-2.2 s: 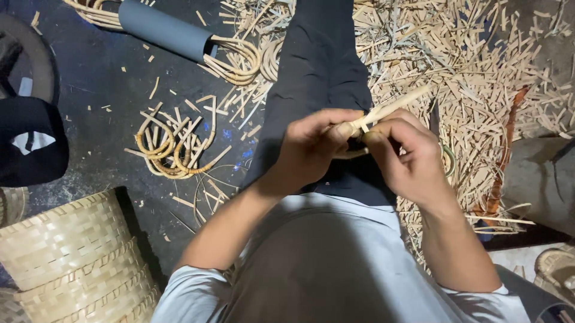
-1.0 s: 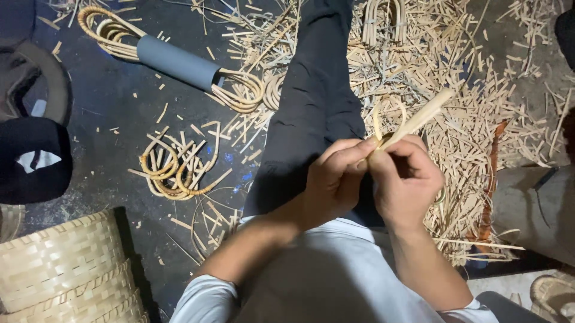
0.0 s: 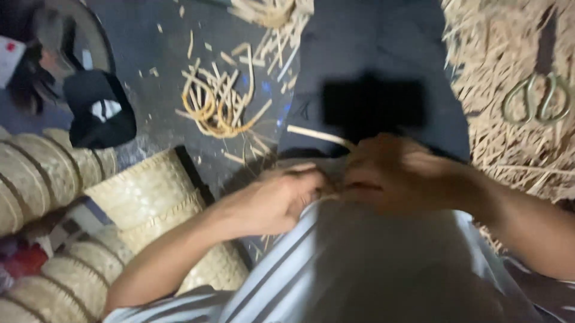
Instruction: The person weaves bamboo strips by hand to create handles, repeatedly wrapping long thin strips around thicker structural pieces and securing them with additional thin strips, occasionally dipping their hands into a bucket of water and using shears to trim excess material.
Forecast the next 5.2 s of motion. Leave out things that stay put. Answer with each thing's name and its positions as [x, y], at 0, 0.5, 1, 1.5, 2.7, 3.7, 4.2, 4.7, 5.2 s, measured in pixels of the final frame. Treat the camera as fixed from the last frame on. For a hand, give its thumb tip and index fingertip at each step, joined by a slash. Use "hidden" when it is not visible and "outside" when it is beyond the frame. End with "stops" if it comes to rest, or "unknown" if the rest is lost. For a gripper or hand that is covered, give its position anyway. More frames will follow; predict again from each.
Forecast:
U-shaped handle wrapped with thin strip: [352, 166] [368, 176] [370, 182] [378, 184] [380, 187] [374, 183] [373, 188] [382, 133] [358, 115]
left hand: [300, 206]/[326, 189] [312, 209]/[345, 197] [311, 210]/[337, 202] [316, 212]/[337, 206] [322, 212]/[347, 205] [346, 213]/[340, 197] [348, 222]/[339, 207] [391, 131]/[365, 83] [358, 131]/[339, 98]
right hand: [345, 200]/[344, 190] [365, 197]/[381, 197] [377, 205]/[379, 195] [399, 200]/[376, 179] [383, 208]/[384, 204] [365, 206]/[380, 203] [370, 215]/[384, 209] [383, 146]/[377, 134] [366, 129]/[360, 128]

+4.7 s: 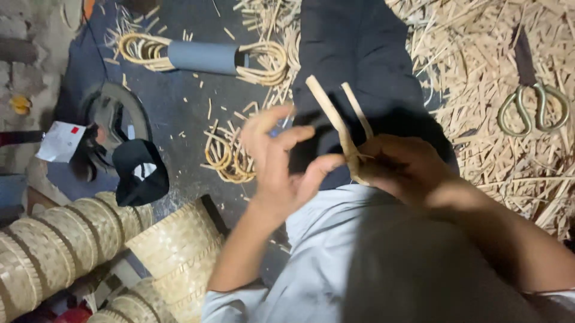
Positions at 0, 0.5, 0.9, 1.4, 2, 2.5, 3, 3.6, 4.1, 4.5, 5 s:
U-shaped handle wrapped with thin strip: [358, 166] [332, 153] [333, 152] [330, 153] [320, 152] [320, 144] [324, 143] [288, 120] [292, 80] [282, 73] [297, 73]
metal shears with greenish loop handles: [530, 90] [530, 90] [530, 90] [530, 90] [530, 90] [530, 90] [530, 90] [518, 98] [493, 140] [351, 134] [343, 134]
left hand: [342, 163]/[312, 130] [331, 166]/[310, 141] [332, 163]/[314, 139] [328, 163]/[311, 141] [271, 132]/[284, 139] [266, 120]/[276, 141] [278, 150]/[281, 143] [249, 130]/[251, 118] [270, 121]/[262, 111] [278, 121]/[267, 113] [286, 122]/[275, 113]
right hand: [359, 177]/[354, 167] [342, 164]/[339, 163] [342, 163]/[339, 162] [338, 164]/[332, 157] [304, 173]/[301, 164] [303, 170]/[307, 167] [353, 153]/[345, 145] [512, 113]/[529, 113] [477, 153]/[505, 130] [366, 158]/[380, 126] [359, 157]/[375, 129]

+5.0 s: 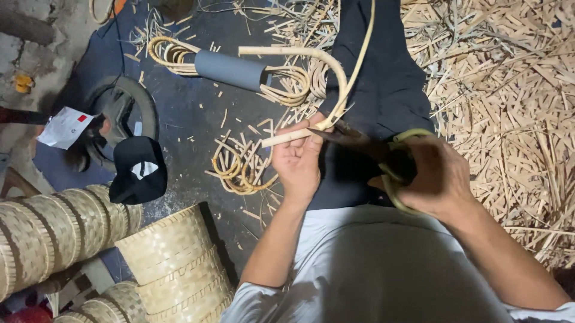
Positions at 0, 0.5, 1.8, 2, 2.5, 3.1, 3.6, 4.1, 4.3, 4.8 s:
U-shaped handle wrapped with thin strip: [342, 88] [351, 91] [245, 173] [245, 173] hidden hidden hidden hidden hidden hidden
metal shears with greenish loop handles: [377, 151] [382, 150] [494, 167] stops
left hand: [316, 133]/[306, 123] [320, 135]/[311, 122] [296, 174]/[281, 158] [334, 175]/[311, 144] [341, 152]/[321, 122] [332, 154]/[311, 125] [345, 154]/[316, 126] [347, 149]/[320, 121] [349, 149]/[320, 120] [416, 163]/[417, 136]
right hand: [380, 175]/[400, 151] [373, 176]/[403, 158] [417, 115]/[430, 97] [421, 116]/[429, 95] [480, 189]/[488, 183] outside outside outside outside outside

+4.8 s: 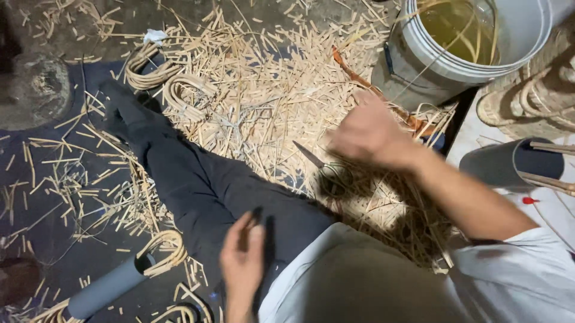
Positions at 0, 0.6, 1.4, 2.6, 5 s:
long thin yellow bamboo strip: [413, 76] [295, 174] [294, 205] [155, 152] [135, 180]
left hand: [258, 228]/[245, 212] [178, 259]/[174, 257] [122, 285]/[99, 275] [59, 294]/[27, 298] outside
right hand: [338, 134]/[364, 150] [349, 127]/[343, 132] [324, 104]/[312, 92] [334, 122]/[334, 124] [319, 93]/[318, 91]

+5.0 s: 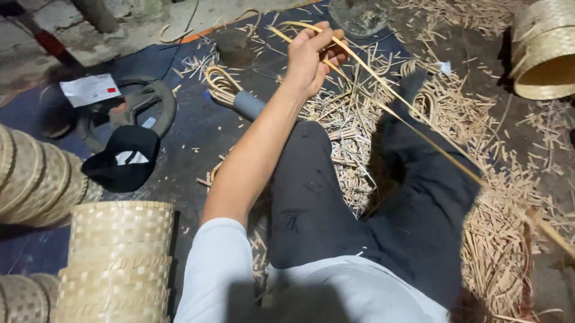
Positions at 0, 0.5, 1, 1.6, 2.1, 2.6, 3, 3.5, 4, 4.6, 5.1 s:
long thin yellow bamboo strip: [422, 135] [452, 101] [428, 103] [490, 176] [560, 181] [538, 177] [519, 176] [445, 179] [505, 186] [514, 162] [480, 219]
tied bundle of U-shaped canes: hidden [344, 165] [344, 165] [344, 165] [344, 165] [344, 165] [344, 165] [344, 165] [344, 165] [389, 141] [460, 147]
left hand: [327, 29]/[326, 25] [329, 20]/[324, 21] [339, 41]/[339, 52] [470, 181]/[464, 176] [402, 148]/[403, 148] [374, 124]/[379, 121] [357, 120]/[358, 120] [443, 174]/[436, 169] [328, 187]/[334, 179] [391, 147]/[391, 147] [454, 160]/[461, 148]

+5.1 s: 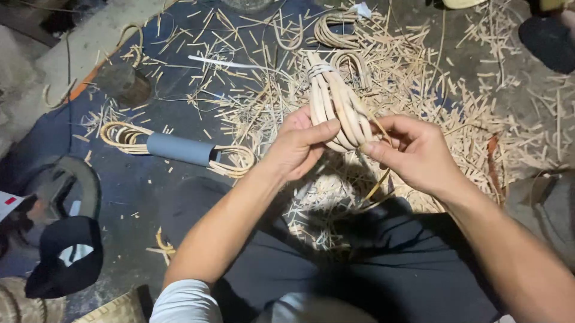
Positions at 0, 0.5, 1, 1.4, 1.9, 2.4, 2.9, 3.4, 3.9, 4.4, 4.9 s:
long thin yellow bamboo strip: [385, 170] [389, 142] [368, 147] [360, 161] [395, 189] [422, 147] [444, 156] outside outside [402, 127] [463, 144]
tied bundle of U-shaped canes: [338, 108] [329, 117] [318, 114] [316, 116] [284, 119] [293, 108] [332, 112] stops
bare pale U-shaped cane: hidden [356, 118] [345, 128] [345, 134] [428, 114] [465, 111] [435, 132] [425, 130] [412, 145] [375, 163] [397, 161]
left hand: [337, 124]/[345, 105] [331, 132]/[337, 111] [334, 135]/[329, 110] [341, 143]/[327, 114] [306, 136]/[284, 115] [296, 144]/[302, 122] [415, 145]/[408, 118] [424, 101]/[427, 76] [413, 125]/[423, 130] [389, 169]/[389, 151] [387, 166]/[398, 151]
right hand: [366, 148]/[363, 132] [369, 141]/[371, 129] [354, 154]/[358, 143] [348, 170]/[357, 158] [407, 145]/[419, 145] [452, 137]/[462, 130] [433, 152]/[446, 148] [488, 170]/[517, 145] [544, 138]/[568, 131] [412, 138]/[423, 135] [476, 154]/[475, 142]

